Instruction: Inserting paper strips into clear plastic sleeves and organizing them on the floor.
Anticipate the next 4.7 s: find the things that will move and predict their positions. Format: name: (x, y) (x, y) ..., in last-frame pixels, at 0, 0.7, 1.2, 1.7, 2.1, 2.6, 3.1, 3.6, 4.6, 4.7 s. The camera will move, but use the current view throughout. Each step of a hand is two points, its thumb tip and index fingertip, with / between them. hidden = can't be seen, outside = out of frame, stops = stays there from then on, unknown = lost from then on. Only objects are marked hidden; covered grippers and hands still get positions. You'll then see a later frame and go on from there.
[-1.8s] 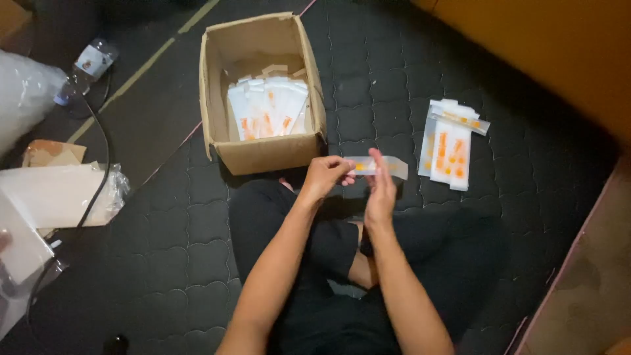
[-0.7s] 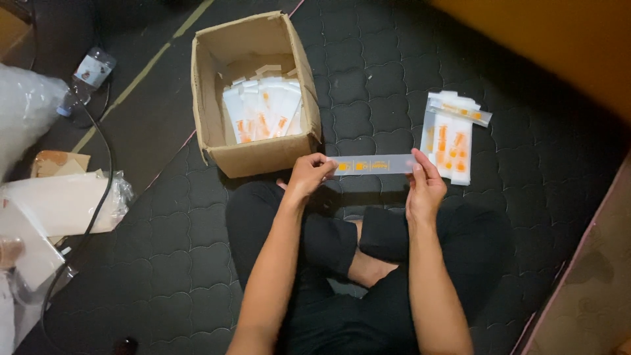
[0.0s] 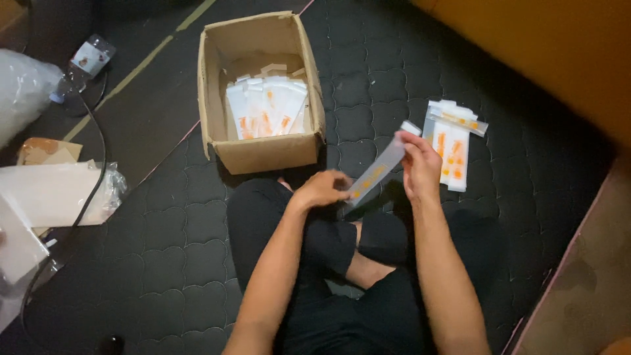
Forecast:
clear plastic sleeve with orange print: (381, 167) (375, 152) (369, 165) (368, 167) (368, 167) (364, 175) (367, 186) (374, 184) stops
left hand: (353, 198)/(352, 187) (381, 115)/(383, 126) (374, 117)/(374, 121) (372, 119)/(371, 123) (372, 118)/(372, 121) (375, 131)/(386, 135) (384, 137)/(382, 147) (396, 177)/(399, 199) (391, 131)/(407, 145) (391, 131)/(408, 145)
right hand: (405, 144)/(405, 133) (379, 155)/(364, 158) (379, 210)/(365, 210) (376, 210)/(364, 210) (377, 211)/(364, 210) (375, 208)/(385, 219) (373, 212)/(367, 214) (377, 195)/(372, 199) (374, 227)/(364, 223) (374, 227)/(364, 223)

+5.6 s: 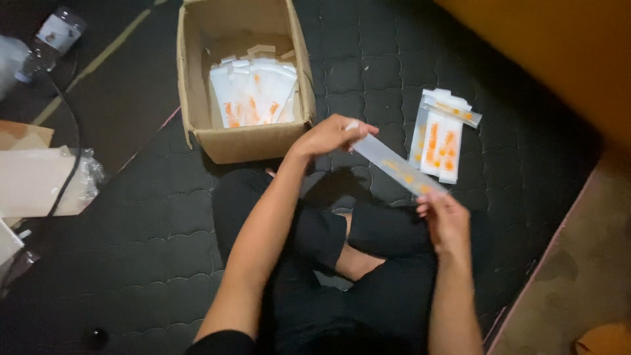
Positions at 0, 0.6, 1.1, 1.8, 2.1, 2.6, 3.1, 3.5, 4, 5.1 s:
clear plastic sleeve with orange print: (394, 166) (372, 159) (373, 161) (365, 164) (363, 164) (364, 164) (364, 165) (367, 175) (369, 169) (365, 166)
left hand: (369, 130)/(375, 132) (343, 156)/(345, 154) (333, 157)/(334, 154) (323, 157)/(323, 156) (322, 155)/(321, 156) (321, 155)/(321, 156) (326, 166)/(326, 166) (364, 140)/(369, 134) (372, 146)/(374, 138) (355, 117)/(357, 117)
right hand: (432, 195)/(428, 193) (359, 192)/(379, 168) (379, 175)/(382, 149) (414, 175)/(415, 156) (416, 176)/(415, 157) (417, 175)/(414, 156) (408, 163)/(413, 148) (385, 153)/(368, 152) (378, 152)/(365, 152) (371, 208)/(360, 208)

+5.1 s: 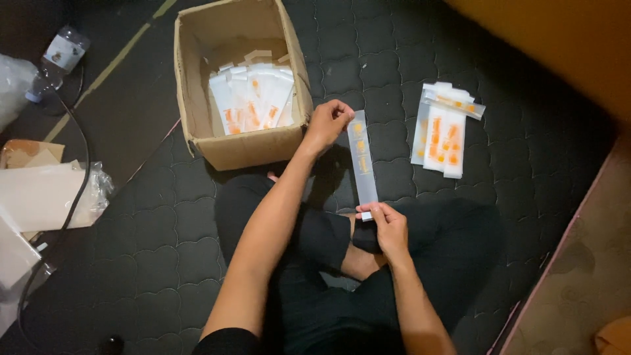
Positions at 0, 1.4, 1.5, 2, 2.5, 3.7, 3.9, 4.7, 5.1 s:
clear plastic sleeve with orange print: (363, 164) (356, 152) (365, 157) (380, 145) (374, 147) (378, 160) (383, 166) (366, 158) (360, 165)
left hand: (351, 115)/(353, 115) (342, 153)/(341, 153) (345, 158)/(346, 157) (327, 149)/(328, 147) (327, 153)/(327, 149) (347, 191)/(347, 189) (360, 192)/(361, 169) (356, 106)/(358, 117) (357, 112)/(358, 120)
right hand: (370, 205)/(360, 207) (344, 187)/(350, 163) (338, 175)/(347, 152) (397, 156)/(395, 135) (426, 154)/(420, 135) (422, 137)/(414, 126) (409, 130)/(393, 139) (378, 179)/(364, 184) (367, 212)/(352, 209)

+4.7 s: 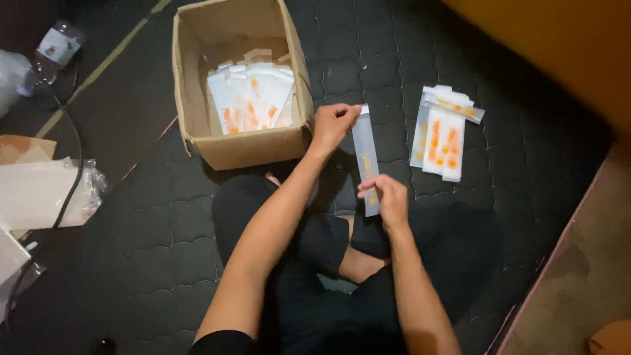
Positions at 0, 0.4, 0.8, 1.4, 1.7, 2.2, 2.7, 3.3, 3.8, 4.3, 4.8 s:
clear plastic sleeve with orange print: (367, 160) (360, 166) (356, 165) (351, 163) (349, 166) (350, 161) (352, 160) (360, 138) (361, 151) stops
left hand: (358, 106)/(359, 118) (358, 113)/(359, 121) (354, 112)/(355, 120) (349, 111)/(351, 117) (358, 116)/(362, 121) (330, 122)/(360, 115) (352, 126)/(355, 125) (360, 128)/(361, 129) (369, 111)/(369, 116) (363, 110)/(362, 115) (363, 111)/(362, 116)
right hand: (378, 181)/(364, 186) (367, 213)/(352, 211) (353, 218)/(345, 209) (351, 218)/(345, 209) (351, 219)/(345, 210) (370, 217)/(374, 205) (367, 216)/(369, 208) (357, 139)/(353, 139) (358, 159)/(348, 160) (352, 207)/(348, 199) (356, 206)/(358, 198)

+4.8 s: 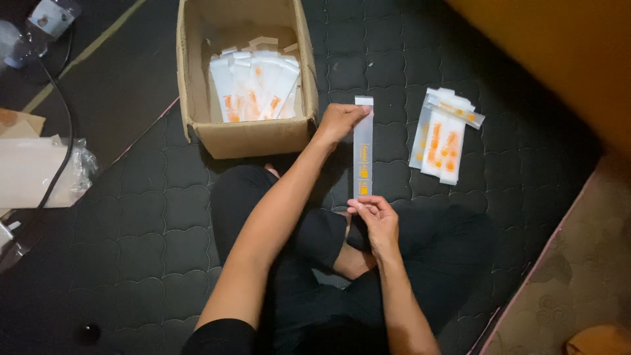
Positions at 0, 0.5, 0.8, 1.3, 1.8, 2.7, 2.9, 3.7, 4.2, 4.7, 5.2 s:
clear plastic sleeve with orange print: (364, 151) (366, 134) (397, 134) (417, 134) (434, 137) (448, 128) hidden hidden hidden hidden hidden
narrow clear ruler-like strip with orange print: (456, 111) (456, 111) (456, 111) (456, 108) (479, 99) (477, 110) (478, 109) (448, 108) (473, 100) (455, 111) (455, 111)
left hand: (369, 110)/(368, 114) (369, 127)/(370, 131) (404, 123)/(402, 124) (424, 125)/(414, 125) (441, 128)/(426, 121) (456, 127)/(434, 112) (452, 135)/(437, 117) (447, 135)/(441, 123) (431, 113)/(433, 102) (232, 69)/(228, 61) (271, 106)/(270, 101)
right hand: (357, 204)/(359, 197) (367, 194)/(384, 185) (452, 132)/(469, 115) (453, 119)/(454, 105) (477, 108)/(487, 96) (482, 117)/(484, 112) (483, 116)/(485, 111) (458, 110)/(453, 101) (445, 96)/(455, 76) (246, 80)/(247, 72) (281, 91)/(300, 88)

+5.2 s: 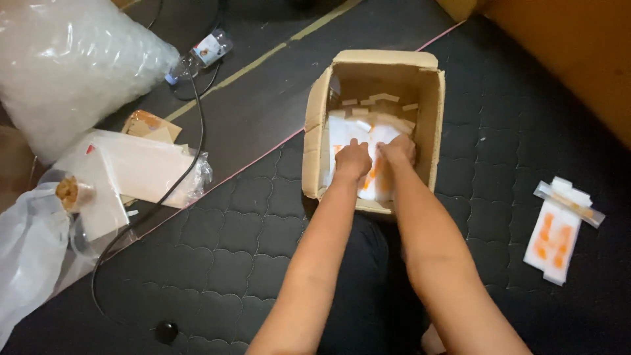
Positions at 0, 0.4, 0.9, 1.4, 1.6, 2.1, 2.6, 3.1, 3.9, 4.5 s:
clear plastic sleeve with orange print: hidden (377, 156) (362, 149) (382, 121) (441, 170) (502, 261) (467, 233) (459, 233) (457, 232) (498, 248)
left hand: (365, 157)/(363, 151) (372, 137)/(366, 133) (361, 132)/(354, 129) (383, 109)/(390, 111) (451, 142)/(446, 144) (524, 225)/(512, 230) (482, 190)/(473, 194) (482, 191)/(472, 196) (479, 192)/(470, 196) (448, 227)/(444, 224)
right hand: (377, 145)/(395, 145) (376, 138)/(384, 144) (371, 139)/(378, 136) (376, 135)/(375, 132) (423, 186)/(420, 186) (517, 237)/(508, 243) (461, 271)/(453, 268) (444, 278)/(438, 273) (444, 280)/(437, 274) (560, 271)/(554, 270)

